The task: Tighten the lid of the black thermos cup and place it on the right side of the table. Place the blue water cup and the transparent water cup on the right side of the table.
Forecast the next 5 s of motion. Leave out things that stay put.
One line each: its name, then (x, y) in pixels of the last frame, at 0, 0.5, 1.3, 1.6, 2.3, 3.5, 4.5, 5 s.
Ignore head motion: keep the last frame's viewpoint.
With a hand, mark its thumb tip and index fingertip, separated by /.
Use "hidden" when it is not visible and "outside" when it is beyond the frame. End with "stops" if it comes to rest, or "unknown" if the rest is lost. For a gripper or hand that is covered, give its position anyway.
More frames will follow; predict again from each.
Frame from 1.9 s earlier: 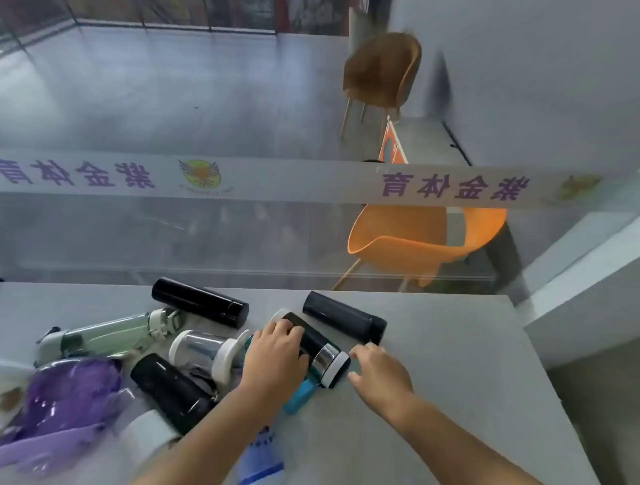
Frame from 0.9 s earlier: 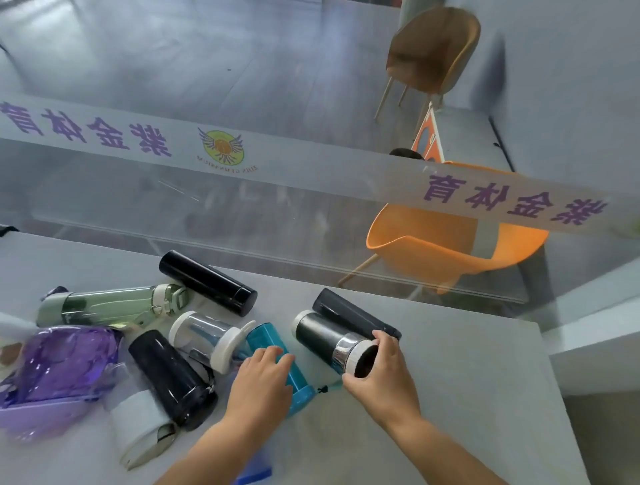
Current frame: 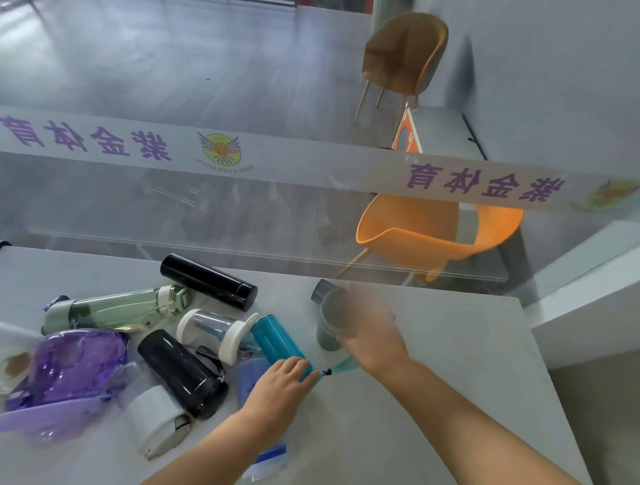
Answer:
teal water bottle: (281, 347) (280, 346) (309, 360) (308, 360) (314, 358) (325, 364) stops
dark gray bottle with black lid: (324, 292) (324, 292) (324, 292) (366, 312) (375, 323) (384, 353) stops
periwinkle blue cup with white lid: (262, 435) (262, 435) (262, 435) (262, 435) (262, 435) (262, 435) (264, 420) (316, 430)
left hand: (288, 430)/(314, 387) (294, 397)/(315, 371) (321, 384)/(298, 336) (325, 383)/(292, 325) (334, 376)/(311, 330) (322, 384)/(287, 339) (235, 470)/(256, 409) (262, 478)/(278, 413)
right hand: (336, 327)/(349, 276) (368, 356)/(380, 327) (380, 364)/(376, 346) (385, 336)/(387, 314) (387, 352)/(398, 328) (375, 362)/(400, 322) (255, 474)/(297, 440) (303, 447)/(349, 411)

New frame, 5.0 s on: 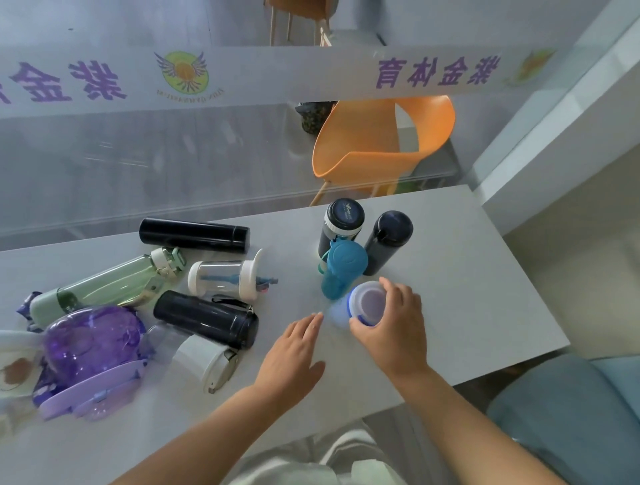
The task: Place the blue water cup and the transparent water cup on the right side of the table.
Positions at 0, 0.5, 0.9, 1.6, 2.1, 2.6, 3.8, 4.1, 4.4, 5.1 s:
periwinkle blue cup with white lid: (360, 305) (371, 298) (390, 295) stops
thick black thermos with strap: (206, 319) (206, 319) (206, 319) (216, 317) (289, 318) (324, 312) (318, 306) stops
clear cup with white sleeve and beige lid: (199, 360) (199, 360) (199, 360) (189, 353) (190, 355) (257, 338) (280, 330) stops
clear straw cup with white lid: (227, 279) (227, 279) (227, 279) (227, 279) (227, 279) (227, 279) (228, 289) (267, 261) (280, 258) (281, 263)
left hand: (326, 356)/(322, 306) (290, 351)/(288, 308) (242, 373)/(221, 325) (187, 393)/(211, 354) (202, 389)/(213, 356) (268, 365)/(237, 320) (238, 329)/(241, 277) (273, 282)/(255, 247) (289, 281)/(265, 242) (198, 315)/(171, 285)
right hand: (353, 321)/(382, 282) (362, 313)/(395, 272) (301, 321)/(302, 300) (232, 345)/(253, 319) (292, 334)/(309, 292) (325, 328)/(342, 282) (316, 294)/(333, 266) (325, 276)/(333, 258) (326, 271)/(333, 257) (285, 272)/(279, 257)

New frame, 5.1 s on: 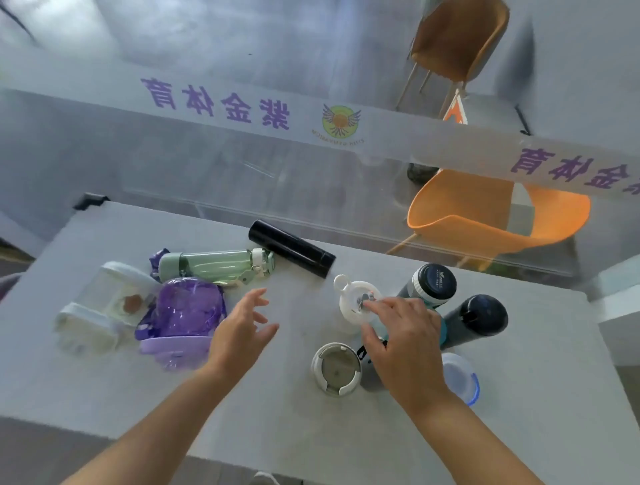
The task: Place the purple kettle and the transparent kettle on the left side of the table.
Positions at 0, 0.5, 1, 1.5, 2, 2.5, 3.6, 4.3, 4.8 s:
purple kettle with strap: (185, 320) (185, 320) (182, 316) (180, 319) (178, 330) (173, 330) (179, 333) stops
transparent kettle with cream handle: (105, 307) (105, 307) (105, 307) (105, 307) (105, 307) (116, 305) (50, 303) (58, 299) (57, 284)
left hand: (275, 323)/(265, 289) (149, 380)/(124, 348) (88, 339)/(83, 309) (128, 378)/(143, 305) (133, 345)/(141, 303) (44, 321)/(67, 292) outside (54, 313)/(59, 268) (63, 284)/(65, 258)
right hand: (368, 322)/(366, 304) (235, 338)/(231, 325) (148, 351)/(162, 349) (129, 336)/(135, 332) (130, 324)/(118, 318) (128, 303)/(127, 290) (50, 299)/(50, 283) (119, 287)/(107, 274) (195, 276)/(189, 262)

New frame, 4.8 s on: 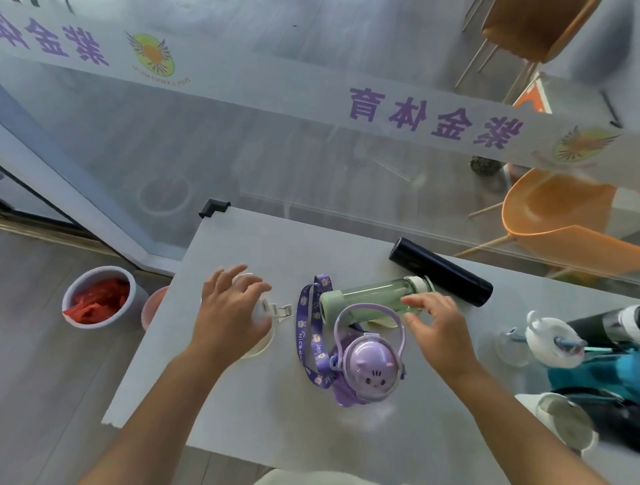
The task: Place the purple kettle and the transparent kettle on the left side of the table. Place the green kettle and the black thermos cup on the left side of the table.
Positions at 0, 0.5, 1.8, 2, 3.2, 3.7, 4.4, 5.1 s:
transparent kettle with cream handle: (253, 318) (232, 310) stops
green translucent bottle: (375, 300) (385, 300) (430, 282) (452, 280) (419, 277) (424, 276) (424, 276) (439, 279)
slim black thermos: (440, 271) (440, 271) (440, 271) (440, 271) (440, 271) (440, 271) (438, 272) (483, 307)
left hand: (269, 321)/(266, 293) (363, 280)/(365, 269) (345, 279)/(373, 277) (356, 277)/(379, 278) (364, 265)/(379, 262) (395, 251)/(412, 247) (407, 243)/(421, 243) (461, 284)/(468, 233)
right hand: (407, 317)/(402, 303) (422, 297)/(409, 275) (456, 286)/(456, 248) (473, 278)/(470, 235) (427, 283)/(427, 239) (471, 252)/(479, 235) (479, 292)/(482, 279) (502, 304)/(517, 280)

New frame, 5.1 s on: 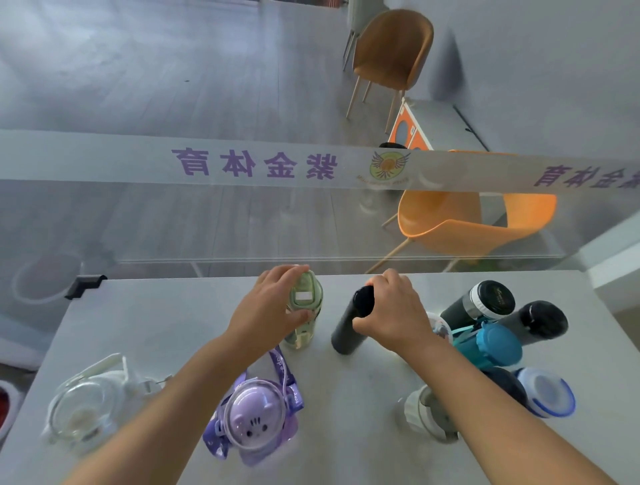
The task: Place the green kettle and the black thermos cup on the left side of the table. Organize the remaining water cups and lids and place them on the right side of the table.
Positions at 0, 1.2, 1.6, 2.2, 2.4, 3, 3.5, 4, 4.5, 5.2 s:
purple kettle with strap: (255, 415) (255, 415) (247, 415) (220, 388) (197, 359) (179, 317) (172, 311) (170, 312) (167, 313) (179, 312)
transparent kettle with cream handle: (92, 408) (92, 408) (118, 403) (109, 374) (104, 347) (99, 316) (104, 308) (104, 309) (106, 310) (95, 312)
left hand: (312, 309)/(307, 260) (183, 378)/(176, 330) (125, 447)/(81, 396) (103, 399)/(70, 346) (85, 371)/(65, 316) (77, 331)/(65, 278) (75, 326)/(67, 272) (76, 326)/(68, 271) (75, 326)/(68, 271) (180, 320)/(158, 256)
right hand: (357, 317)/(368, 290) (271, 369)/(277, 337) (228, 480)/(231, 398) (205, 431)/(202, 362) (170, 389)/(176, 328) (153, 331)/(164, 280) (140, 328)/(157, 274) (138, 327)/(158, 275) (140, 328)/(155, 276) (196, 307)/(200, 273)

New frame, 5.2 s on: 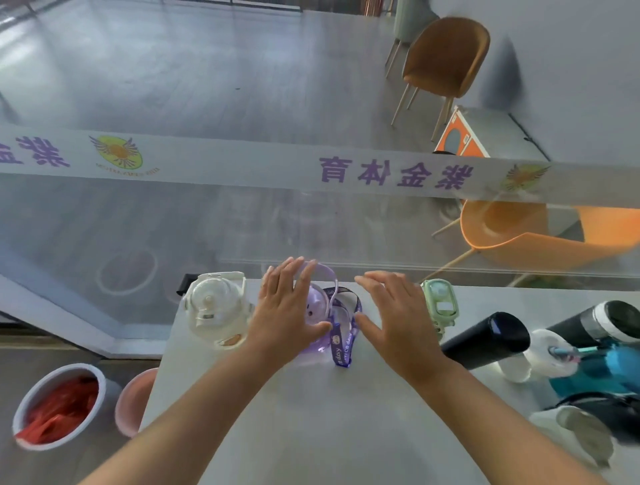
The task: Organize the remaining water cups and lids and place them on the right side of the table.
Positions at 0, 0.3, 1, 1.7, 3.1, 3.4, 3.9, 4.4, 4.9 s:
green translucent bottle: (438, 304) (438, 304) (414, 315) (370, 300) (372, 299) (372, 299) (373, 297) (365, 302) (365, 302)
slim black thermos: (486, 340) (486, 340) (473, 339) (418, 311) (413, 309) (414, 309) (413, 309) (423, 298) (423, 298)
left hand: (330, 323)/(314, 260) (441, 335)/(432, 267) (433, 323)/(427, 274) (388, 306)/(382, 258) (390, 306)/(381, 253) (391, 305)/(381, 253) (394, 310)/(382, 255) (467, 347)/(480, 295) (556, 347)/(550, 317)
right hand: (356, 312)/(358, 279) (472, 304)/(473, 276) (476, 336)/(475, 301) (419, 306)/(420, 259) (416, 309)/(421, 260) (415, 311)/(423, 263) (413, 313)/(428, 259) (545, 334)/(547, 300) (573, 360)/(570, 336)

